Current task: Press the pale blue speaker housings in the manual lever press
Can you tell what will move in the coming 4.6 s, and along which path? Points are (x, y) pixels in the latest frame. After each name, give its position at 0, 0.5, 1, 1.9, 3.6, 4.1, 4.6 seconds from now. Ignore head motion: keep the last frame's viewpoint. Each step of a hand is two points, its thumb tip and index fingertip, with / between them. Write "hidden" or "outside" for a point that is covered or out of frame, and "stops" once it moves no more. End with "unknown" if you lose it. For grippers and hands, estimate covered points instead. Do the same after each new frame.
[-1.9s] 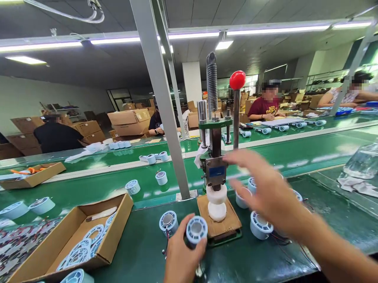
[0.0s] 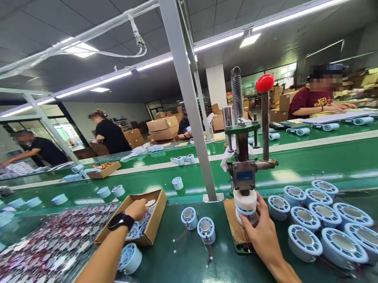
press lever with red knob: (265, 83) (265, 83) (265, 83) (265, 83) (261, 85) (259, 85) (257, 85)
pale blue speaker housing: (246, 214) outside outside outside hidden hidden hidden
pale blue speaker housing: (206, 230) (206, 230) (206, 230) (247, 267) (247, 215) (243, 214) (243, 214)
pale blue spoked ring cover: hidden hidden (144, 211) (211, 255) hidden hidden hidden
right hand: (241, 213)/(254, 193) (370, 224)/outside (277, 241)/(269, 223) (250, 281)/(235, 258) (255, 70)/(244, 84) unknown

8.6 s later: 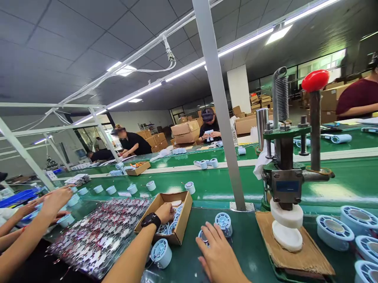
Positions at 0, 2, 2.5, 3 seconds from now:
press lever with red knob: (315, 81) (315, 81) (313, 74) (312, 72)
right hand: (202, 255)/(196, 240) (337, 169)/(320, 140) (318, 58)/(295, 77) (315, 56)/(295, 74)

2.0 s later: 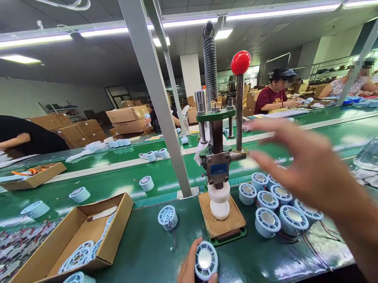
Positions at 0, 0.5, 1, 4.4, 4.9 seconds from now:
right hand: (250, 157)/(240, 130) (239, 49)/(224, 68) (237, 46)/(224, 64) unknown

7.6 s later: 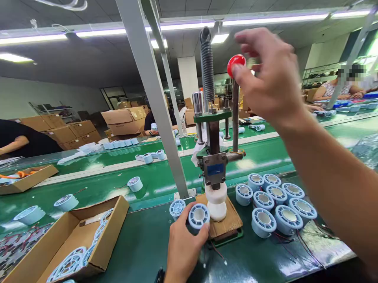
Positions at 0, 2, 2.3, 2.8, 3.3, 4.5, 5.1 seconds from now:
pale blue speaker housing: (198, 219) (213, 205) (218, 211) (271, 246) (279, 227) (283, 227) (283, 227)
pale blue speaker housing: (135, 184) (146, 185) (161, 242) (168, 241) (168, 241) (203, 269) (205, 267)
pale blue spoked ring cover: hidden hidden hidden (100, 224) (98, 236) (171, 277) (185, 272)
left hand: (204, 227)/(198, 208) (152, 186)/(151, 182) (166, 242)/(162, 235) (98, 223)/(95, 237) (95, 240)/(95, 239) outside/(168, 252) outside/(176, 238)
right hand: (234, 71)/(231, 48) (211, 208)/(218, 188) (212, 206)/(223, 187) (270, 254)/(258, 241) (282, 236)/(269, 217) (209, 282)/(197, 257) outside/(201, 250)

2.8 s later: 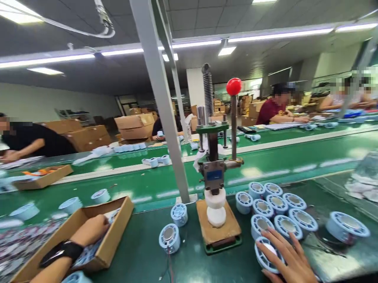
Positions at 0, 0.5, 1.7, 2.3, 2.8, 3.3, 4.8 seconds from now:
press lever with red knob: (234, 86) (234, 86) (234, 86) (234, 86) (234, 86) (234, 86) (299, 121)
pale blue speaker housing: (269, 254) (278, 236) (282, 235) stops
pale blue speaker housing: (169, 237) (169, 237) (201, 269) (203, 268) (201, 268) (197, 253) (217, 216)
pale blue spoked ring cover: (112, 218) (111, 228) (172, 274) (185, 269) (201, 264) (197, 250) hidden
left hand: (111, 217)/(108, 230) (109, 230)/(109, 230) outside/(170, 250) (187, 282)/(178, 236) (202, 281)/(194, 234) (202, 258)/(195, 234) (222, 219)/(212, 199)
right hand: (270, 263)/(257, 248) (282, 245)/(269, 225) outside/(196, 257) outside/(200, 251) outside/(204, 242) (228, 172)/(217, 145) (263, 101)/(251, 81)

